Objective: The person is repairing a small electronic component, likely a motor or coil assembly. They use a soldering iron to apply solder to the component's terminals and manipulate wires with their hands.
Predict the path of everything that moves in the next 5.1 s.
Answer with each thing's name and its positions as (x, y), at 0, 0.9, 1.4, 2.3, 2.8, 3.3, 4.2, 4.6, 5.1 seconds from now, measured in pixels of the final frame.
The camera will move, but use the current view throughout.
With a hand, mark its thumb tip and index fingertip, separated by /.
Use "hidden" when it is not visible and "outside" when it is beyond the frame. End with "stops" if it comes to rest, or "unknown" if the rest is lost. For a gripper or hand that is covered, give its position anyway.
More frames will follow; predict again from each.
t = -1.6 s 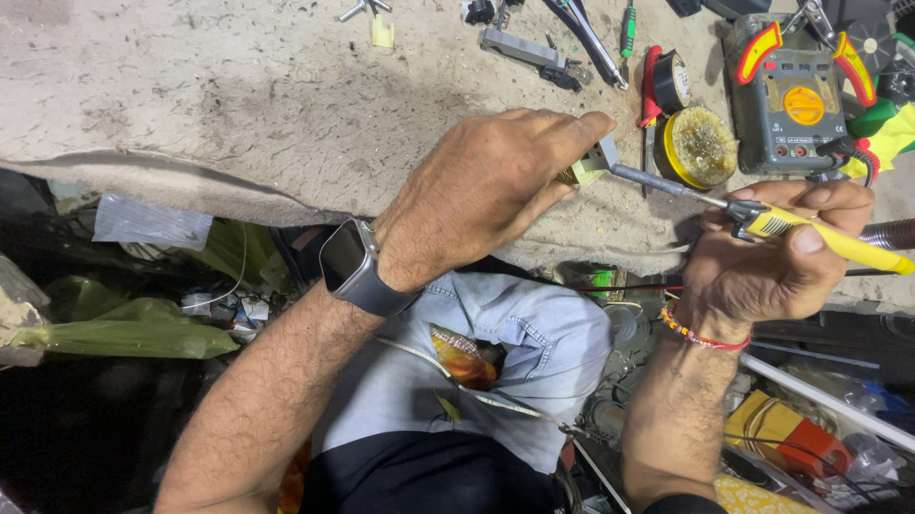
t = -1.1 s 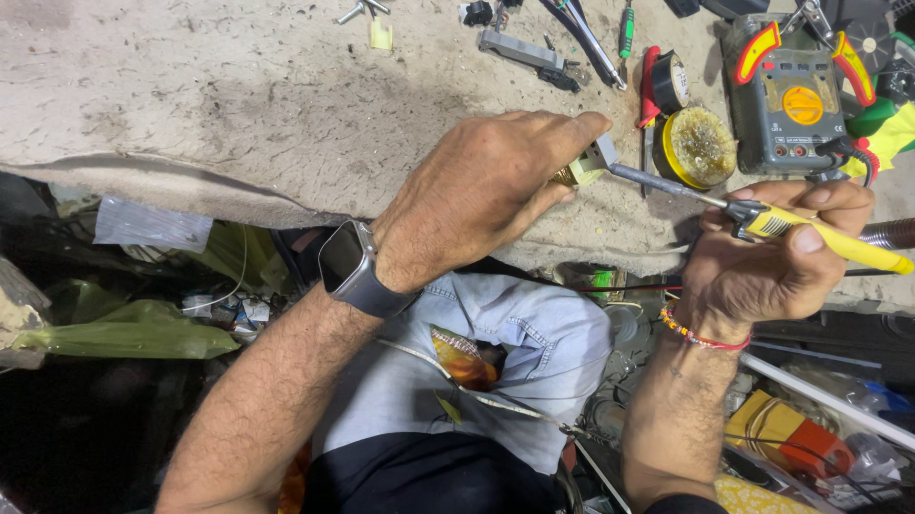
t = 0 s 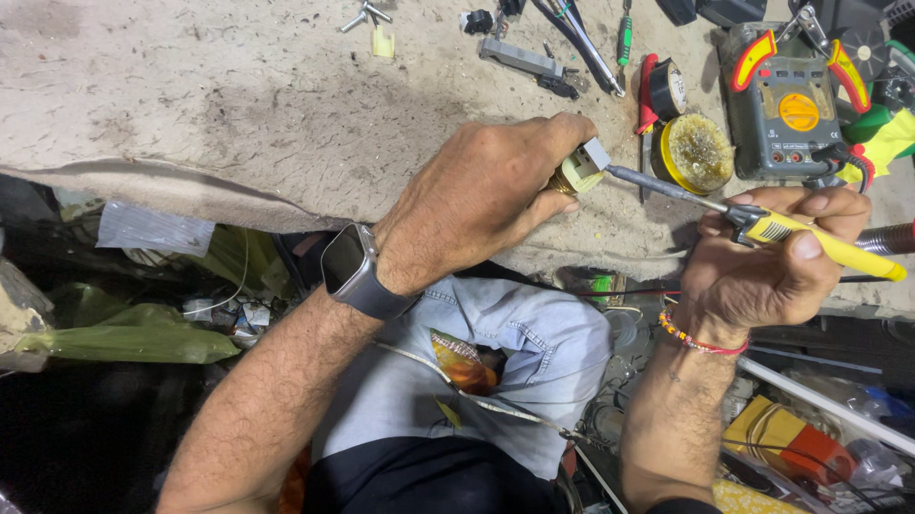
yellow-handled soldering iron: (762, 226) (764, 228) (763, 230) (759, 229) (761, 232) (771, 235) (782, 221) (779, 220) (802, 243)
left hand: (573, 210)/(584, 131) (576, 214)/(565, 157) (576, 213)/(566, 158) (577, 215)/(563, 158) (577, 215)/(566, 156) (572, 220)/(564, 154) (568, 216)/(559, 149) stops
right hand: (816, 233)/(812, 210) (817, 232)/(810, 211) (814, 232)/(813, 212) (814, 235)/(808, 213) (810, 239)/(814, 209) (821, 248)/(834, 216) (834, 228)/(836, 201) (831, 226)/(839, 197) (843, 267)/(911, 226)

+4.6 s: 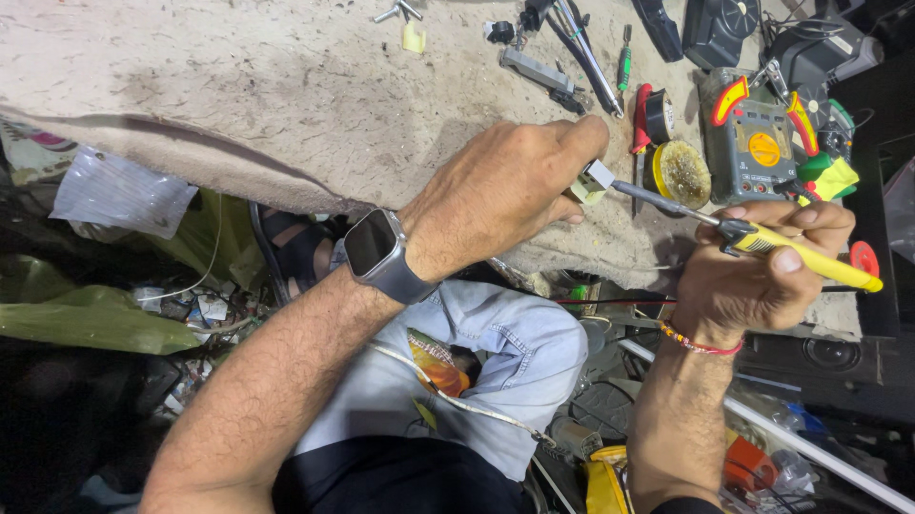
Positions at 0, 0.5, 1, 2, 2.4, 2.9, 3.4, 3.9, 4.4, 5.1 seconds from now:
small copper coil assembly with metal core: (589, 183) (590, 182) (596, 173) (596, 181) (594, 172) (581, 171) (581, 172) (595, 179) (593, 173) (606, 167)
yellow-handled soldering iron: (751, 237) (774, 256) (812, 258) (756, 188) (740, 189) (713, 214) (753, 209) (800, 242) (802, 227) (772, 212)
left hand: (580, 213)/(586, 149) (581, 214)/(584, 149) (596, 213)/(581, 152) (615, 212)/(584, 178) (614, 209)/(581, 165) (595, 206)/(560, 173) (606, 208)/(580, 157) (613, 212)/(578, 171) (611, 205)/(574, 167) (622, 196)/(604, 148)
right hand: (795, 243)/(799, 221) (808, 278)/(860, 246) (865, 282)/(886, 242) (786, 230)/(761, 205) (746, 224)/(744, 200) (712, 232)/(708, 216) (770, 239)/(760, 219) (837, 272)/(787, 223) (841, 237)/(795, 231) (809, 230)/(767, 214)

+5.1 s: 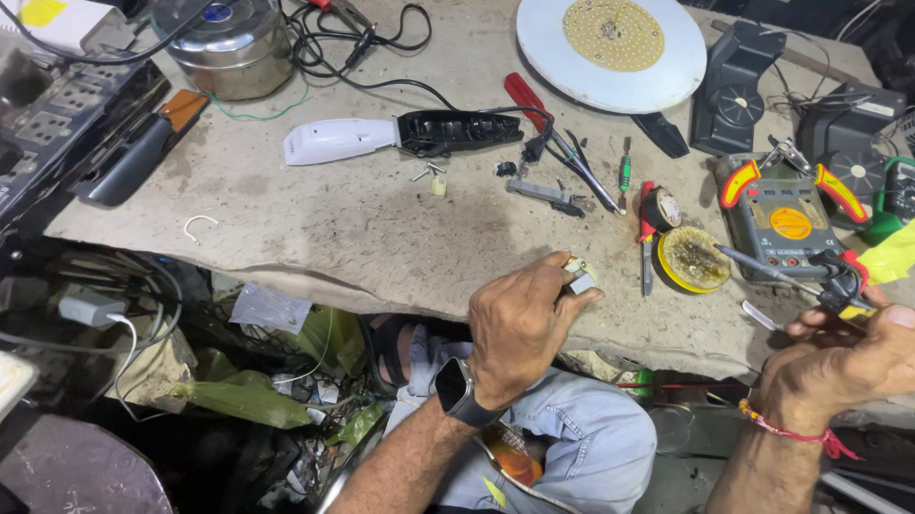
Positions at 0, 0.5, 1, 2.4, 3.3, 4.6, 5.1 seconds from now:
small copper coil assembly with metal core: (578, 276) (591, 285) (587, 289) (571, 305) (566, 266) stops
yellow-handled soldering iron: (855, 300) (858, 325) (858, 343) (794, 331) (748, 250) (734, 219) (751, 267)
left hand: (599, 298)/(571, 262) (589, 302)/(576, 289) (583, 303)/(570, 295) (593, 349)/(580, 265) (594, 300)/(552, 237) stops
right hand: (906, 320)/(855, 302) (911, 321)/(877, 330) outside/(868, 343) (849, 344)/(810, 332) (799, 251)/(761, 244) (780, 219)/(740, 223) (802, 275)/(762, 262)

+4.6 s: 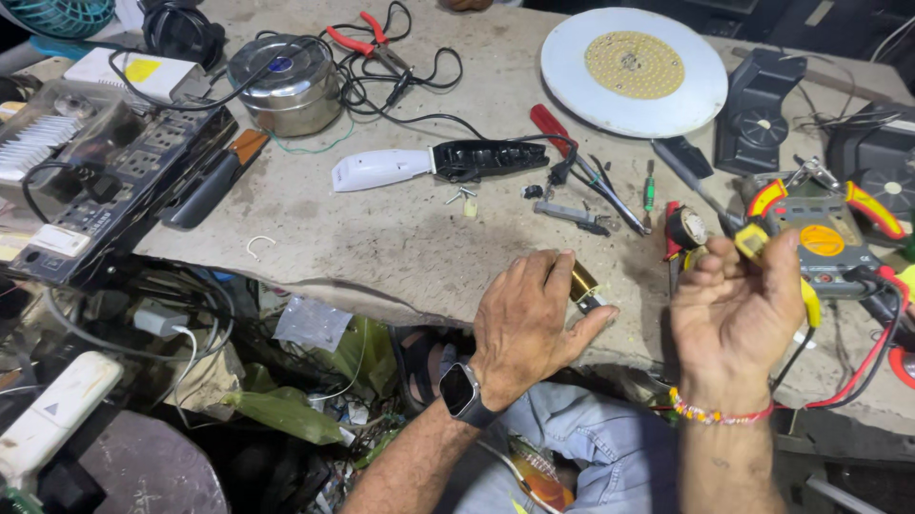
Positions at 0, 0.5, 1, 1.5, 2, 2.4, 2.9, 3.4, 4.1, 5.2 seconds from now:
yellow-handled soldering iron: (751, 240) (774, 288) (782, 286) (837, 248) (851, 308) (810, 308) (797, 295) (793, 293) (794, 300) (779, 292)
left hand: (610, 318)/(568, 255) (609, 320)/(570, 256) (608, 318)/(574, 257) (608, 319)/(578, 265) (607, 322)/(577, 266) (606, 327)/(573, 268) (607, 323)/(576, 266) (606, 324)/(575, 266) (492, 280)/(414, 201) (332, 279)/(286, 238)
right hand: (797, 239)/(757, 244) (827, 294)/(784, 283) (837, 294)/(801, 281) (858, 263)/(818, 266) (914, 311)/(868, 299) (865, 308)/(826, 304) (845, 287)/(808, 292) (844, 293)/(806, 290) (824, 315)/(791, 307) (830, 313)/(781, 303)

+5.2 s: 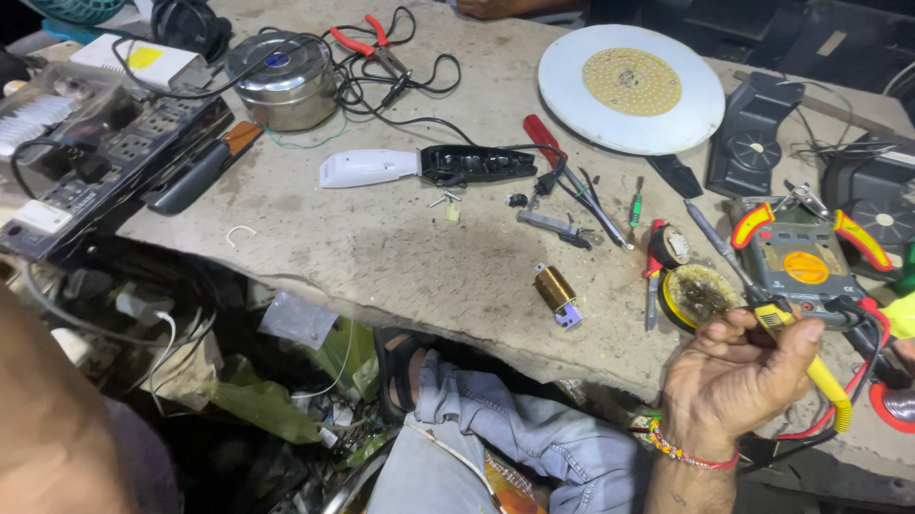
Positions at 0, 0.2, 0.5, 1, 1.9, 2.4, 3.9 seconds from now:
yellow-handled soldering iron: (771, 316) (778, 322) (780, 323) (782, 327) (782, 328) (784, 329) (761, 317)
left hand: (304, 273)/(264, 231) (346, 284)/(310, 273) (497, 309)/(458, 327) (503, 294)/(469, 314) (499, 289)/(467, 313) (501, 289)/(466, 313) (274, 188)/(311, 182)
right hand: (821, 340)/(773, 327) (836, 338)/(790, 326) (837, 341)/(798, 325) (843, 347)/(788, 330) (842, 347)/(792, 331) (846, 349)/(791, 334) (818, 337)/(778, 316)

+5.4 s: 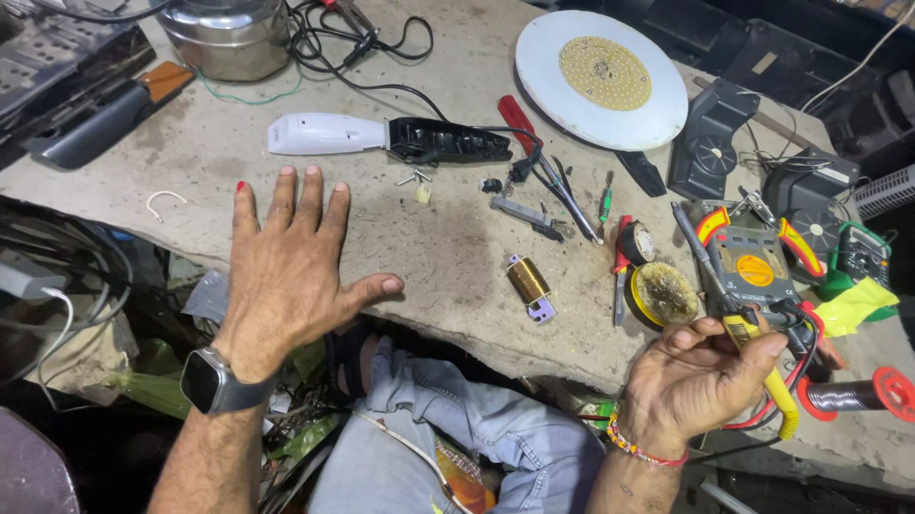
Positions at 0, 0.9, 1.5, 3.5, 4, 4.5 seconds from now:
yellow-handled soldering iron: (738, 327) (721, 318) (729, 324) (734, 330) (728, 336) (730, 337)
left hand: (399, 283)/(338, 190) (252, 145)/(180, 27) (403, 218)/(385, 232) outside (450, 152)/(437, 173) outside/(434, 18)
right hand: (791, 352)/(755, 327) (766, 348)/(734, 316) (774, 351)/(743, 323) (789, 356)/(727, 330) (772, 365)/(717, 336) (774, 369)/(722, 335)

